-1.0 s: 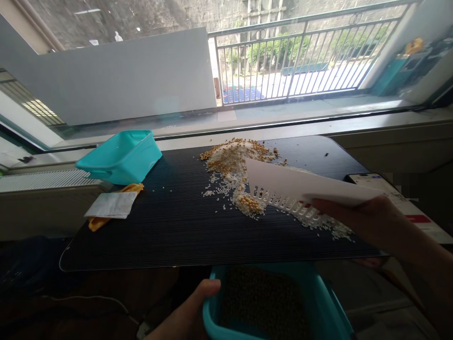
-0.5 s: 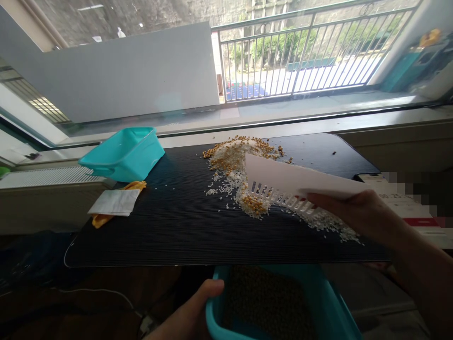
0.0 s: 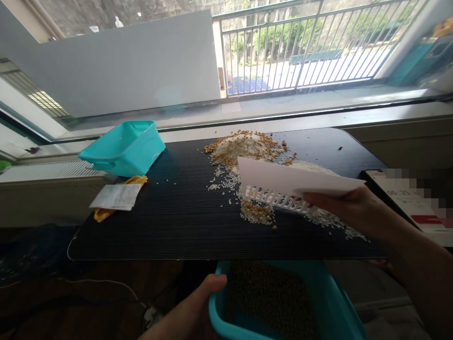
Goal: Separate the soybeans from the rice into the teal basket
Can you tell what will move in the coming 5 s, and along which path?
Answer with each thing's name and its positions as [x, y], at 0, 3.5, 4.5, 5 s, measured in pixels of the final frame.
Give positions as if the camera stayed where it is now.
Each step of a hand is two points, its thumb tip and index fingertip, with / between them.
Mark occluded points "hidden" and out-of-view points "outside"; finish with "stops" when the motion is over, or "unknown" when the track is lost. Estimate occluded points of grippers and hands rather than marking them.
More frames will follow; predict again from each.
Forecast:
white slotted plastic divider: [294, 185] hidden [339, 216] [315, 203]
teal basket with soybeans: [280, 301] [282, 317] [279, 311] [283, 312]
left hand: [222, 280]/[250, 278] [221, 278]/[244, 288] [218, 273]/[242, 286] [222, 277]/[244, 290]

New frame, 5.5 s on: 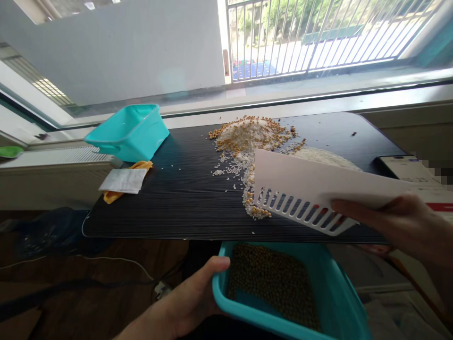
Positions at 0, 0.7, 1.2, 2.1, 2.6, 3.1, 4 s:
white slotted plastic divider: [330, 191] [339, 196] [332, 203] [308, 212] [329, 195] [341, 196] [336, 185]
teal basket with soybeans: [286, 288] [287, 290] [284, 287] [271, 285] [272, 285] [284, 289] [285, 287]
left hand: [227, 255]/[248, 266] [229, 255]/[250, 269] [227, 255]/[248, 268] [215, 256]/[238, 269] [217, 254]/[240, 266] [228, 257]/[250, 268] [230, 256]/[251, 267]

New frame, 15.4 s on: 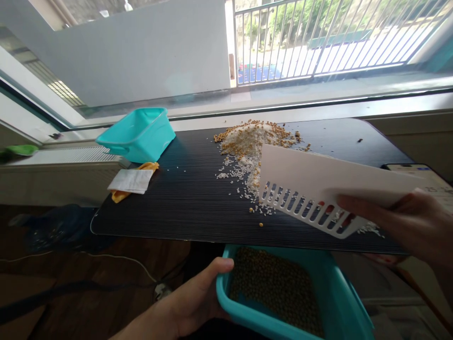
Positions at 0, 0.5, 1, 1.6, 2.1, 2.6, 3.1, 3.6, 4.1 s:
white slotted plastic divider: hidden hidden [313, 194] [308, 221] [324, 199] [336, 182] [312, 167] [313, 172] [324, 188]
teal basket with soybeans: [289, 292] [279, 290] [277, 289] [278, 290] [280, 290] [289, 290] stops
left hand: [231, 259]/[252, 275] [223, 257]/[243, 273] [222, 256]/[243, 272] [222, 256]/[244, 271] [223, 256]/[244, 272] [233, 255]/[253, 273] stops

